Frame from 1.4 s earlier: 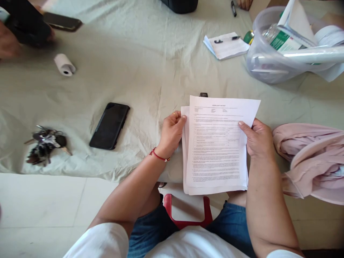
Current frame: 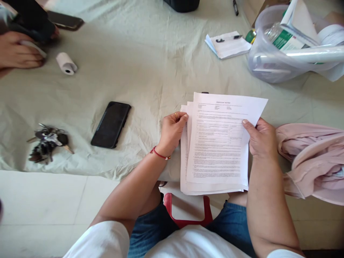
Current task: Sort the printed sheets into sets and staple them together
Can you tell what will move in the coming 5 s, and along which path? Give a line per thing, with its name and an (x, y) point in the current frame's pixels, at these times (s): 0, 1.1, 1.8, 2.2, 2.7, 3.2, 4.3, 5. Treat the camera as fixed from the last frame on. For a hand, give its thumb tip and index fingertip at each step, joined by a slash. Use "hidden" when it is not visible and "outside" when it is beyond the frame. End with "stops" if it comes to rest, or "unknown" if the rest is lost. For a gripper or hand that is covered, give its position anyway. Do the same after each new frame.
stack of printed sheets: (219, 143) (223, 143) (224, 140) (221, 142) (218, 143) (221, 143) (215, 144) (212, 147)
left hand: (190, 113)/(189, 119) (191, 118)/(179, 112) (179, 119)/(183, 116) (183, 116)/(188, 116) (188, 113)/(185, 114) (188, 110)/(177, 114) (188, 107)/(179, 113) (182, 100)/(180, 118)

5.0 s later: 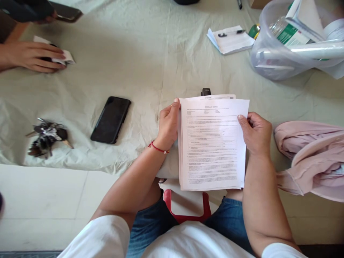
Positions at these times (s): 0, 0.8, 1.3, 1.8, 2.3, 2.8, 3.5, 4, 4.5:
stack of printed sheets: (213, 143) (209, 138) (218, 129) (217, 129) (219, 128) (220, 129) (218, 127) (228, 130) (227, 138)
left hand: (183, 96)/(181, 115) (184, 99)/(179, 107) (185, 107)/(181, 99) (195, 115)/(187, 118) (191, 113)/(182, 107) (191, 116)/(189, 118) (189, 106)/(175, 113) (159, 86)/(149, 99) (158, 84)/(171, 81)
right hand: (236, 115)/(238, 123) (230, 121)/(231, 122) (233, 121)/(236, 118) (232, 121)/(236, 119) (235, 121)/(237, 117) (236, 120)/(238, 116) (234, 121)/(235, 117) (241, 121)/(242, 117) (231, 123)/(230, 121)

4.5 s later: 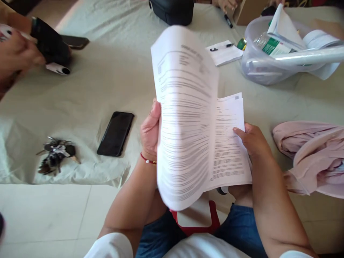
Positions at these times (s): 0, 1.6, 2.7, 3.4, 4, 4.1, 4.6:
stack of printed sheets: (228, 142) (257, 100) (248, 97) (220, 136) (219, 155) (219, 159) (223, 164)
left hand: (159, 98)/(170, 95) (212, 134)/(203, 123) (209, 124)/(206, 134) (197, 119)/(193, 133) (195, 120)/(190, 136) (199, 123)/(193, 139) (209, 132)/(207, 142)
right hand: (230, 128)/(229, 125) (265, 129)/(266, 102) (242, 132)/(244, 114) (244, 128)/(237, 129) (237, 129)/(236, 131) (247, 125)/(249, 122) (222, 126)/(214, 127)

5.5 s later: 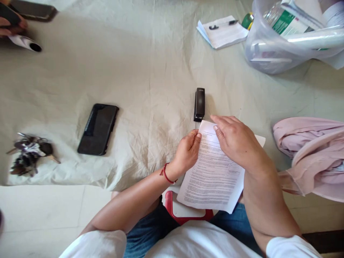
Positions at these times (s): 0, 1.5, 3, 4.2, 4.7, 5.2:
stack of printed sheets: (216, 168) (215, 168) (195, 143) (202, 139) (199, 134) (210, 122)
left hand: (204, 130)/(205, 137) (204, 131)/(206, 138) (168, 107)/(166, 120) (172, 109)/(169, 118) (169, 107)/(170, 119) (182, 114)/(180, 120)
right hand: (216, 127)/(206, 122) (213, 129)/(203, 123) (218, 122)/(222, 124) (224, 112)/(227, 120) (225, 107)/(225, 117) (238, 105)/(240, 113)

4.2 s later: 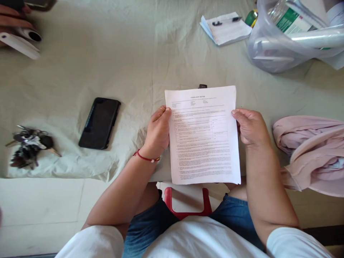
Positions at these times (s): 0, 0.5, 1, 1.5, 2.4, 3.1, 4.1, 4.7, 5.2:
stack of printed sheets: (204, 135) (201, 130) (211, 119) (216, 117) (250, 84) (225, 105) (237, 101) (214, 121) (208, 131)
left hand: (174, 104)/(171, 113) (172, 103)/(172, 115) (185, 110)/(182, 116) (192, 116)/(189, 119) unknown
right hand: (226, 109)/(228, 117) (227, 104)/(227, 114) (240, 102)/(241, 111) (245, 99)/(245, 110) (274, 108)/(268, 98) (254, 97)/(252, 102) (264, 98)/(265, 104) (239, 106)/(236, 108) (232, 113)/(229, 116)

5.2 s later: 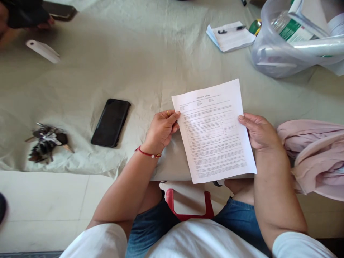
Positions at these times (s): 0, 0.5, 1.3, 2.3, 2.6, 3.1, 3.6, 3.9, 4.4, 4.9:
stack of printed sheets: (213, 133) (214, 146) (217, 152) (218, 155) (220, 157) (224, 159) (225, 161) (225, 162) (229, 159) (229, 158)
left hand: (187, 110)/(181, 119) (191, 115)/(186, 121) (195, 118)/(189, 123) (196, 120)/(191, 122) (198, 122)/(192, 124) (199, 122)/(198, 126) (198, 123)/(200, 126) (199, 125)/(193, 117) (207, 121)/(196, 114) (202, 123)/(202, 124)
right hand: (237, 116)/(233, 118) (240, 117)/(240, 119) (243, 122)/(246, 124) (245, 118)/(251, 118) (244, 120)/(251, 120) unknown

